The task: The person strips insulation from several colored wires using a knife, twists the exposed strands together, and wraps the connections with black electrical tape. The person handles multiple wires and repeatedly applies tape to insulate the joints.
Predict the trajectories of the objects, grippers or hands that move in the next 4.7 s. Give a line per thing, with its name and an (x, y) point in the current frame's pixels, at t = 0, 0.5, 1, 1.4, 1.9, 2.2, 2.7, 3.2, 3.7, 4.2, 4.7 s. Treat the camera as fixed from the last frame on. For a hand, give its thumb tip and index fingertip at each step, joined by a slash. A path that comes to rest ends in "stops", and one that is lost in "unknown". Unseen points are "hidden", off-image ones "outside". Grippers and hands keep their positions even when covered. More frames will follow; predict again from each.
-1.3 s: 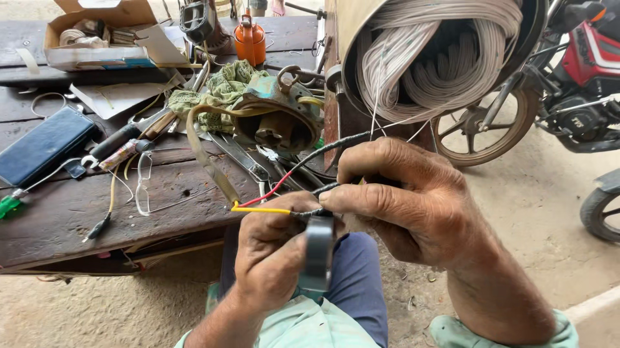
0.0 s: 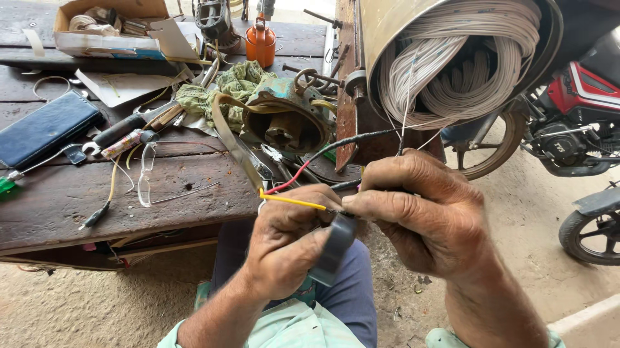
black electrical tape roll: (332, 249) (340, 198) (325, 257) (347, 174) (344, 253) (335, 227) (349, 227) (330, 247) (311, 188) (326, 232) (325, 267)
flat cable with red, yellow and blue wires: (263, 195) (271, 201) (271, 207) (266, 200) (272, 201) (272, 190) (281, 206) (303, 191) (294, 196) (295, 184) (306, 161)
left hand: (331, 234)/(343, 221) (346, 246)/(341, 147) (330, 237)/(347, 232) (286, 253)/(310, 139) (332, 234)/(342, 219) (309, 208)/(336, 217) (341, 276)/(341, 190) (339, 268)/(317, 244) (304, 203)/(305, 173) (307, 217)/(313, 170) (326, 195)/(330, 185)
right hand: (358, 210)/(353, 196) (347, 184)/(378, 194) (355, 222)/(352, 205) (341, 198)/(372, 199) (354, 225)/(354, 204) (344, 238)/(358, 200) (361, 217)/(374, 208) (374, 226)/(382, 216) (358, 203)/(366, 166) (336, 218)/(318, 202) (361, 257)/(341, 271)

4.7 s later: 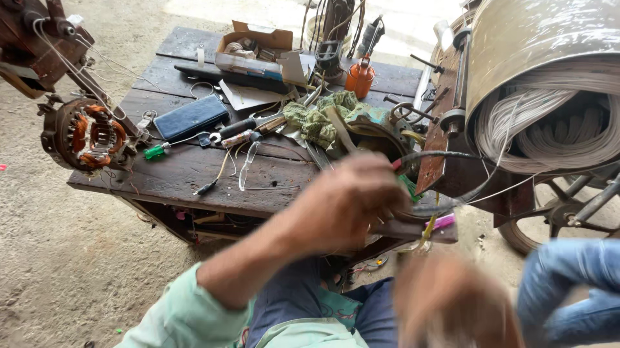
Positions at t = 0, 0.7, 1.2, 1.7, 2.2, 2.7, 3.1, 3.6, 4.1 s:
black electrical tape roll: (376, 284) (364, 326) (364, 286) (306, 205) (307, 198) stops
flat cable with red, yellow and blue wires: (387, 174) (367, 195) (335, 193) (335, 193) (335, 193) (335, 193) (335, 193) (363, 230) (382, 231)
clear-framed eyeglasses: (248, 166) (248, 166) (248, 166) (248, 166) (240, 159) (176, 131) (188, 139) stops
left hand: (401, 204)/(406, 196) (386, 213)/(393, 198) (255, 197)/(253, 182) (261, 240)/(259, 235) (243, 192)/(240, 181) (184, 164)/(171, 147) (301, 200)/(292, 161) (358, 242)/(387, 198) (343, 248)/(376, 215)
right hand: (421, 269)/(398, 277) (360, 312)/(354, 302) (360, 276)/(356, 259) (301, 194)/(301, 183) (302, 187)/(303, 176) (306, 190)/(308, 169) (327, 211)/(333, 190) (420, 259)/(432, 251) (427, 250)/(424, 226)

